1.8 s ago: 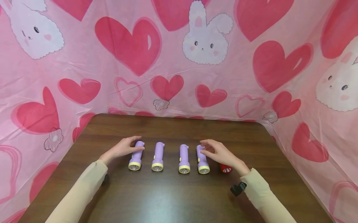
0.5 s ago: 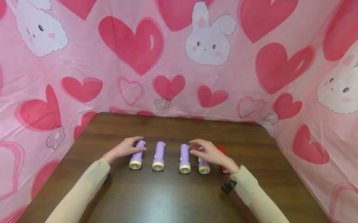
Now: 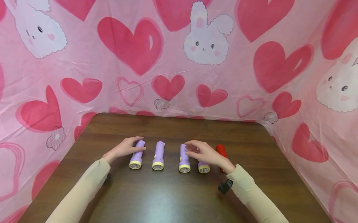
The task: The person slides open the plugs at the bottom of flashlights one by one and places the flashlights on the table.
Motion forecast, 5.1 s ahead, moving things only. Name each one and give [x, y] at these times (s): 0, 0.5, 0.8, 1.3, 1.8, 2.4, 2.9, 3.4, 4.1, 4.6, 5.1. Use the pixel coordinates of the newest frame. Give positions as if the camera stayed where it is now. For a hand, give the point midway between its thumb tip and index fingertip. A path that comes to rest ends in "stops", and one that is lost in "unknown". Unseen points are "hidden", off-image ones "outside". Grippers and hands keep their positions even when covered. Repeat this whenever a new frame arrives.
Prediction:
right hand: [185, 151] [181, 153] [179, 154] [176, 155] [171, 155] [166, 154] [163, 154] [159, 155] [151, 157] [146, 157] [141, 161]

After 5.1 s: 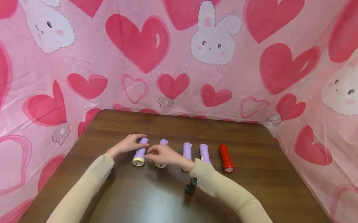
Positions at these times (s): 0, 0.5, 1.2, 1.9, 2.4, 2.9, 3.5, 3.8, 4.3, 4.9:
purple flashlight with yellow rim: [141, 152] [141, 152] [141, 152] [141, 152] [141, 152] [139, 152] [138, 151] [138, 149] [137, 145] [138, 142]
left hand: [146, 142] [146, 142] [146, 142] [146, 143] [144, 143] [143, 143] [142, 142] [143, 139] [142, 134] [141, 131]
right hand: [145, 158] [143, 161] [142, 164] [140, 166] [141, 165] [140, 165] [138, 164] [138, 161] [137, 157] [137, 152]

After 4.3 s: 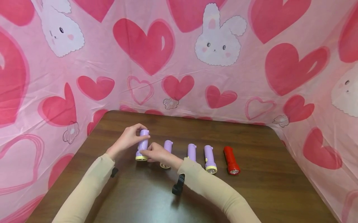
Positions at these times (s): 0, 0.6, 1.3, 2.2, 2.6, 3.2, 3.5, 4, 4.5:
purple flashlight with yellow rim: [143, 145] [143, 142] [147, 140] [154, 141] [156, 142] [160, 143] [162, 142] [164, 142] [166, 142]
left hand: [147, 134] [146, 132] [146, 126] [150, 126] [152, 128] [154, 129] [156, 129] [157, 131] [159, 132]
right hand: [142, 157] [142, 152] [146, 149] [155, 149] [157, 150] [162, 150] [164, 150] [165, 150] [168, 150]

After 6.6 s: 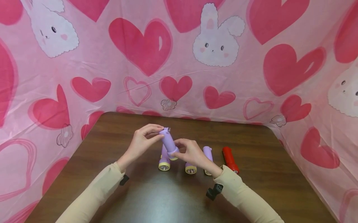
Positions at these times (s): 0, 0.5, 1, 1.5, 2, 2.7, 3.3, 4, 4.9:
purple flashlight with yellow rim: [169, 144] [169, 144] [170, 143] [170, 142] [170, 142] [170, 142] [169, 143] [165, 145] [161, 147]
right hand: [171, 151] [171, 151] [172, 150] [172, 150] [172, 149] [172, 150] [171, 151] [167, 153] [162, 155]

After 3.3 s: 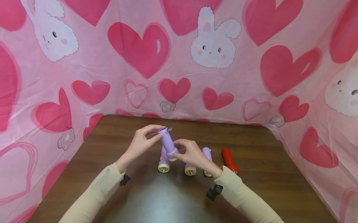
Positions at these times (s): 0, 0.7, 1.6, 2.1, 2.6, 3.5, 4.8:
purple flashlight with yellow rim: [168, 144] [163, 146] [160, 148] [157, 149] [154, 148] [148, 150] [143, 152]
left hand: [163, 132] [160, 134] [157, 135] [155, 135] [153, 134] [148, 136] [144, 139]
right hand: [170, 152] [166, 154] [161, 157] [158, 157] [155, 157] [148, 160] [142, 162]

